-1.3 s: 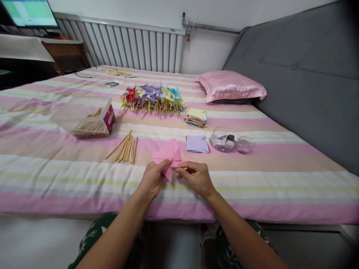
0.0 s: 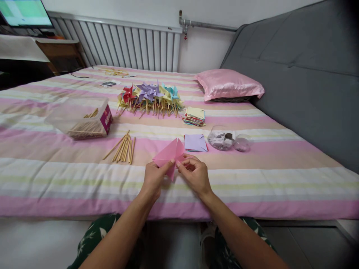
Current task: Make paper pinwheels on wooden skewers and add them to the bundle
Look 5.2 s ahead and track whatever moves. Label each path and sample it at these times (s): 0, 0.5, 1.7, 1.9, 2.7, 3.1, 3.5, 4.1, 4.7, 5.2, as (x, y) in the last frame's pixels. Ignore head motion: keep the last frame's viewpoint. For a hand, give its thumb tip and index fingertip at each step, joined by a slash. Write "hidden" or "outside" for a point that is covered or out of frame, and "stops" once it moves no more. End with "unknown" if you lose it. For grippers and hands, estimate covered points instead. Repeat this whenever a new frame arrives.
pink paper pinwheel: (171, 157) (171, 157) (174, 161) (175, 161) (177, 176) (177, 177) (177, 177) (176, 179) (168, 165) (163, 161)
left hand: (176, 159)/(175, 157) (175, 159)/(174, 158) (179, 163)/(177, 162) (181, 164)/(180, 163) (181, 172)/(180, 175) (181, 174)/(181, 174) (180, 175)/(181, 174) (180, 180)/(180, 181) (170, 163)/(168, 163) (166, 159)/(162, 156)
right hand: (178, 163)/(178, 168) (177, 163)/(178, 168) (180, 164)/(184, 155) (181, 165)/(183, 156) (181, 177)/(180, 166) (181, 177)/(180, 166) (180, 177)/(180, 166) (181, 181)/(179, 168) (193, 154)/(195, 146) (173, 176)/(166, 166)

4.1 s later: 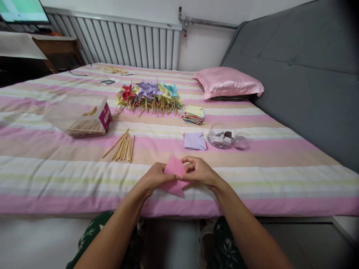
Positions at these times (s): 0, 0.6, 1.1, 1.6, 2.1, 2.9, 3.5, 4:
pink paper pinwheel: (176, 176) (167, 163) (162, 159) (165, 159) (167, 157) (171, 156) stops
left hand: (180, 177)/(179, 178) (169, 161)/(167, 161) (165, 157)/(162, 154) (169, 158)/(166, 159) (169, 158)/(169, 158) (174, 158)/(171, 162) (174, 159)/(173, 162) (173, 159)/(171, 165)
right hand: (180, 178)/(178, 166) (192, 152)/(194, 144) (172, 174)/(165, 164) (170, 172)/(168, 168) (173, 164)/(173, 165) (177, 161)/(177, 164) stops

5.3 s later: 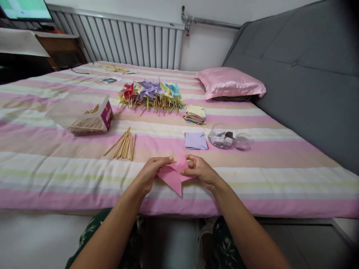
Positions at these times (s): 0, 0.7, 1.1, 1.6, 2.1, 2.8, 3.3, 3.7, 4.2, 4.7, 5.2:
pink paper pinwheel: (176, 173) (177, 182) (177, 179) (165, 159) (166, 160) (169, 155) (172, 155) (174, 155) (176, 155) (170, 155) (168, 156)
left hand: (173, 159)/(174, 164) (178, 182)/(167, 180) (177, 177)/(166, 178) (164, 156)/(161, 156) (168, 158)/(166, 155) (172, 156)/(168, 163) (175, 157)/(174, 154) (176, 159)/(176, 158) (176, 161)/(176, 161) (170, 158)/(169, 164) (167, 158)/(165, 163)
right hand: (181, 174)/(180, 161) (181, 184)/(176, 170) (180, 177)/(178, 163) (187, 158)/(187, 155) (170, 174)/(165, 169) (175, 162)/(174, 165) (177, 160)/(176, 162) (178, 160)/(177, 162) (177, 160)/(177, 162) (176, 161)/(176, 162) (227, 144)/(234, 136)

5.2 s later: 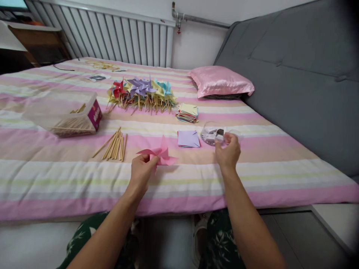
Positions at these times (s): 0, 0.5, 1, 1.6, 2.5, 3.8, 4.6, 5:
right hand: (218, 141)/(225, 134) (232, 148)/(233, 139) (232, 151)/(230, 146) (230, 150)/(228, 149) (233, 147)/(233, 143) (180, 161)/(177, 159) (181, 162)/(178, 161) (185, 161)/(179, 162)

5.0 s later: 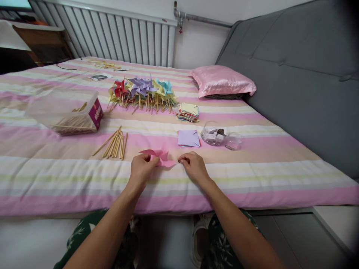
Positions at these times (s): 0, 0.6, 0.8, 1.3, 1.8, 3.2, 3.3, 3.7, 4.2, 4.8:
pink paper pinwheel: (159, 157) (160, 157) (159, 157) (161, 158) (163, 155) (171, 154) (171, 154) (172, 154) stops
left hand: (157, 160)/(157, 165) (157, 160)/(157, 164) (157, 160)/(157, 164) (161, 158)/(159, 164) (163, 157)/(160, 163) (172, 159)/(166, 167) (173, 159)/(167, 167) (172, 160)/(170, 166) stops
right hand: (184, 160)/(178, 161) (182, 162)/(177, 162) (182, 162)/(177, 162) (184, 161)/(180, 161) (188, 152)/(185, 152) (172, 160)/(171, 158) (172, 160)/(171, 159) (172, 161)/(171, 160) (173, 160)/(174, 160) (172, 159)/(170, 159)

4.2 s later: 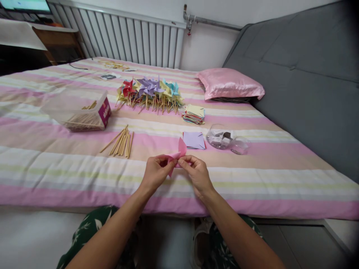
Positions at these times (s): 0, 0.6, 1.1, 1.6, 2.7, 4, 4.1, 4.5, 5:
pink paper pinwheel: (177, 155) (179, 157) (180, 157) (180, 158) (185, 155) (184, 159) (184, 160) (205, 151) (209, 162)
wooden skewer: (131, 145) (131, 145) (131, 145) (131, 145) hidden (133, 146) (135, 146) (173, 143) (192, 151)
left hand: (178, 161)/(176, 166) (178, 161)/(176, 167) (179, 162)/(178, 167) (181, 163)/(177, 169) (178, 161)/(175, 158) (127, 153)/(127, 152) (129, 153)/(130, 153) (160, 157)/(158, 157) (173, 164)/(171, 163)
right hand: (179, 160)/(180, 161) (178, 160)/(176, 159) (179, 160)/(176, 158) (179, 159)/(178, 160) (186, 155)/(185, 154) (187, 160)/(189, 160) (187, 161)/(189, 161) (205, 155)/(201, 154) (207, 160)/(204, 159)

